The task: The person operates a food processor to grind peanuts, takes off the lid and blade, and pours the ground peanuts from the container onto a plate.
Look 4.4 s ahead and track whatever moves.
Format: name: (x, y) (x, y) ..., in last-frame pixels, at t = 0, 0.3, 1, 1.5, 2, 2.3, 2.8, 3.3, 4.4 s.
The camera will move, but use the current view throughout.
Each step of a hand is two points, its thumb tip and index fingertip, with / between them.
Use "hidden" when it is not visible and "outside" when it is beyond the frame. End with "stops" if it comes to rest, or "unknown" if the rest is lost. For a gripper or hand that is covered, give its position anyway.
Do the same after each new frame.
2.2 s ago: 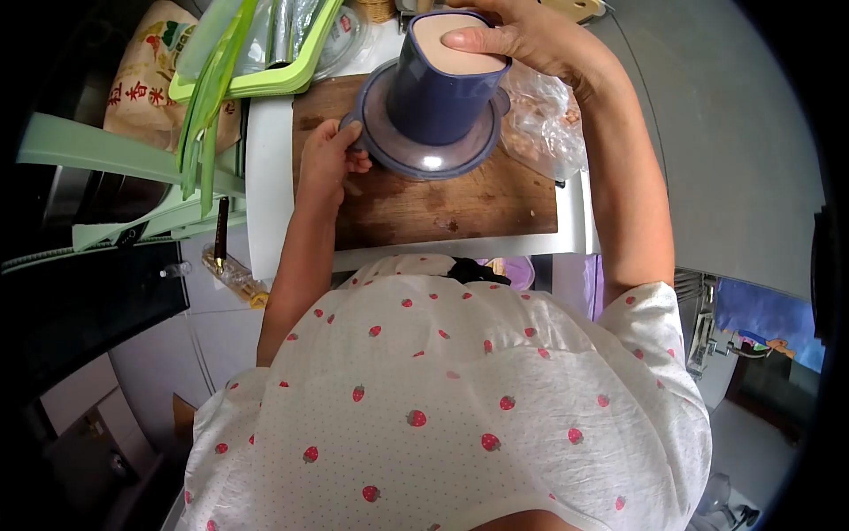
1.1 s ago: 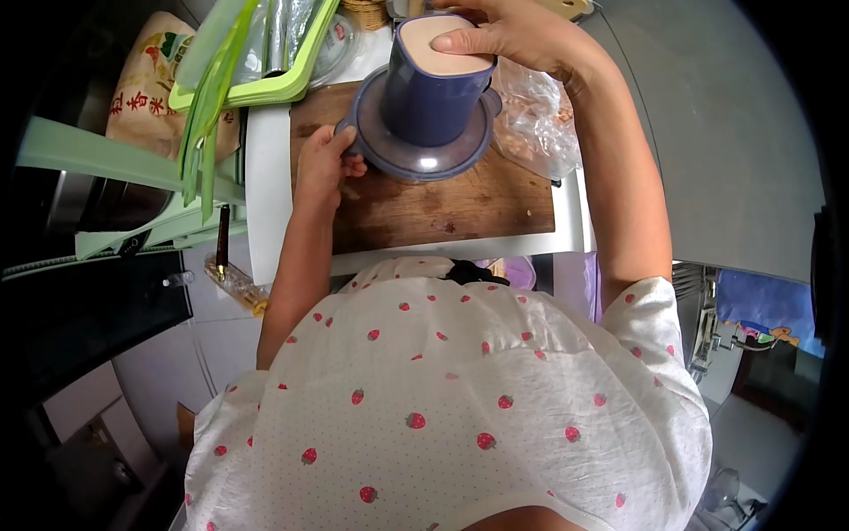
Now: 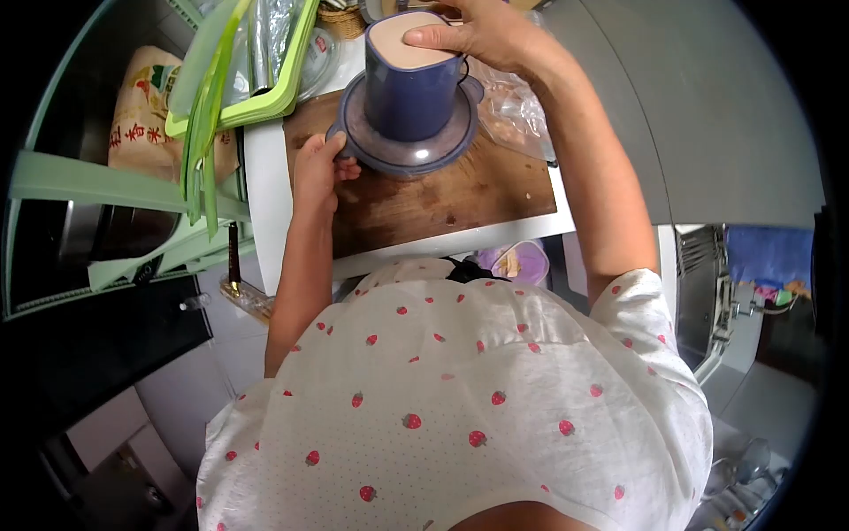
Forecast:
right hand: (419, 35)/(428, 3) (501, 110)/(502, 101) (498, 115)/(486, 99) (484, 38)/(488, 15) (410, 40)/(408, 5) (407, 42)/outside (401, 39)/outside stops

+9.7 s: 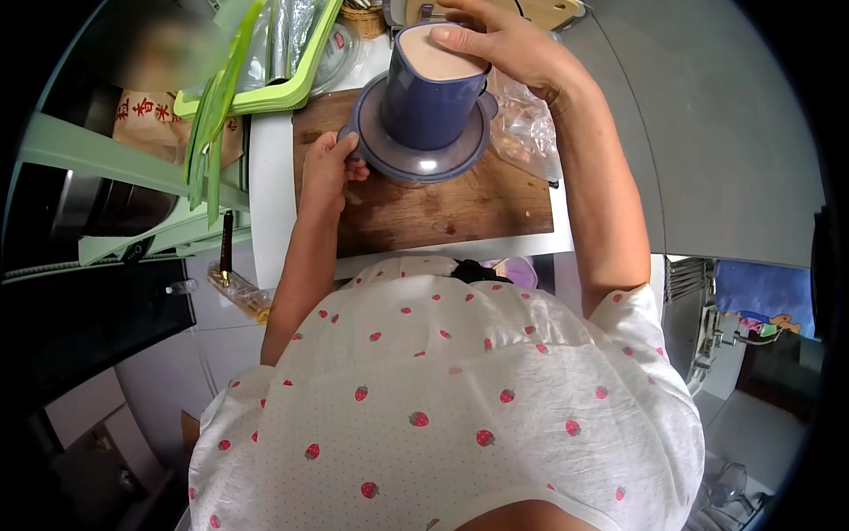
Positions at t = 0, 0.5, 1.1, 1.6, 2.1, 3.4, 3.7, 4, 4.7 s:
purple food processor: (426, 112) (429, 108) (491, 148) hidden hidden hidden hidden hidden hidden
left hand: (355, 133)/(350, 147) (357, 134)/(356, 146) (433, 236)/(442, 245) (587, 437)/(577, 448) (569, 515)/(559, 517) (486, 514)/(478, 516) (466, 518)/(461, 518) (452, 522)/(448, 521) (443, 529)/(440, 525)
right hand: (437, 37)/(443, 3) (447, 40)/(463, 5) (550, 258)/(552, 242) (573, 447)/(586, 440) (535, 498)/(538, 485) (478, 523)/(483, 516) (459, 523)/(463, 520) (441, 529)/(437, 525) outside/(438, 528)

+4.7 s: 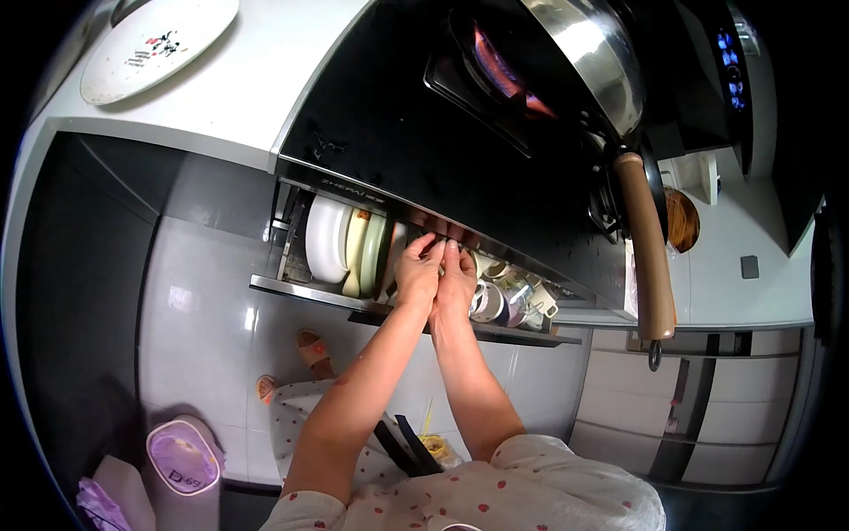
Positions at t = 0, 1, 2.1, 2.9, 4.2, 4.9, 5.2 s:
black dish drawer with silver edge: (418, 316) (418, 316) (443, 321) (457, 274) outside hidden hidden
left hand: (443, 242)/(433, 236) (445, 243)/(432, 237) (383, 316)/(388, 322) (404, 270)/(403, 273) outside unknown
right hand: (453, 243)/(447, 246) (459, 244)/(444, 253) (403, 314)/(396, 329) (413, 288)/(406, 279) outside unknown

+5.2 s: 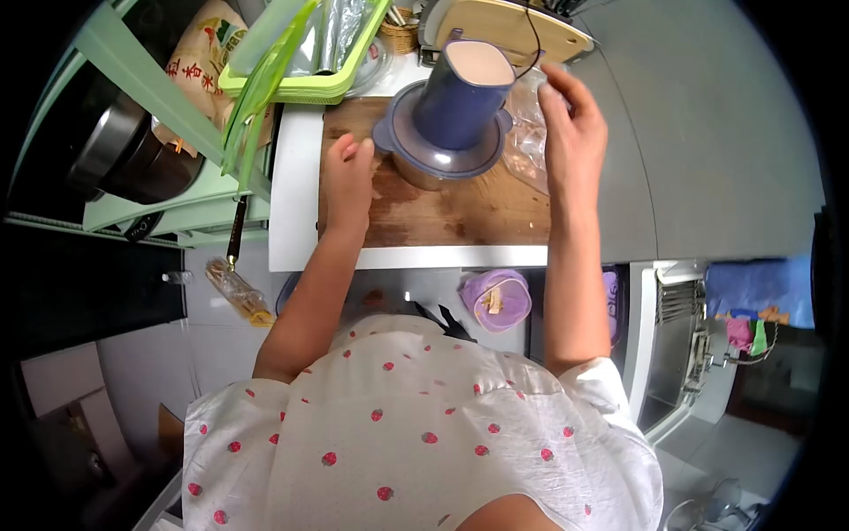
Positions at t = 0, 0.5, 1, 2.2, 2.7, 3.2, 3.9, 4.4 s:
left hand: (362, 142)/(360, 141) (387, 127)/(386, 136) stops
right hand: (545, 90)/(545, 74) (476, 52)/(473, 37) (476, 58)/(469, 36) (472, 59)/(477, 27) (474, 55)/(480, 25) (469, 57)/(477, 28) (473, 58)/(482, 27) (475, 50)/(485, 20)

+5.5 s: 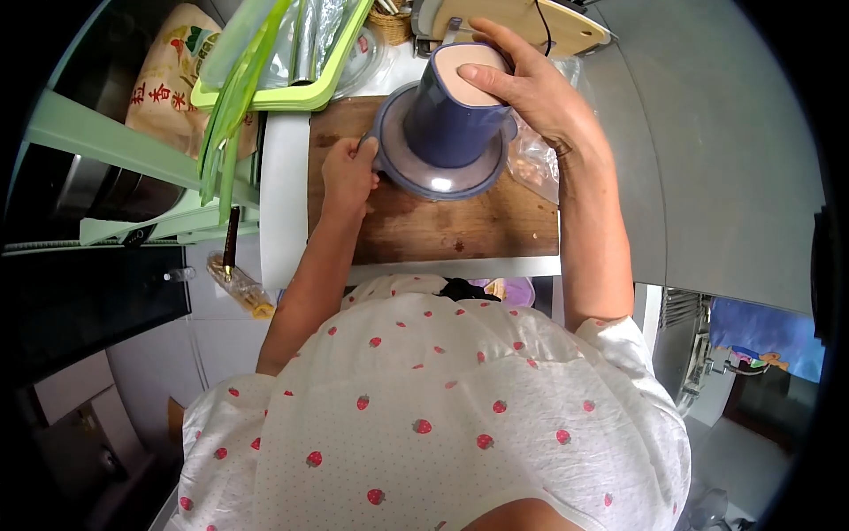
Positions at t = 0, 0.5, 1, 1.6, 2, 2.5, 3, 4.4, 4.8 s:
right hand: (461, 73)/(474, 29) (461, 74)/(473, 31) (467, 71)/(480, 28) (464, 76)/(478, 26) (477, 63)/(495, 13) (471, 73)/(491, 25) (476, 64)/(499, 14) (466, 66)/(493, 17) (469, 67)/(487, 18)

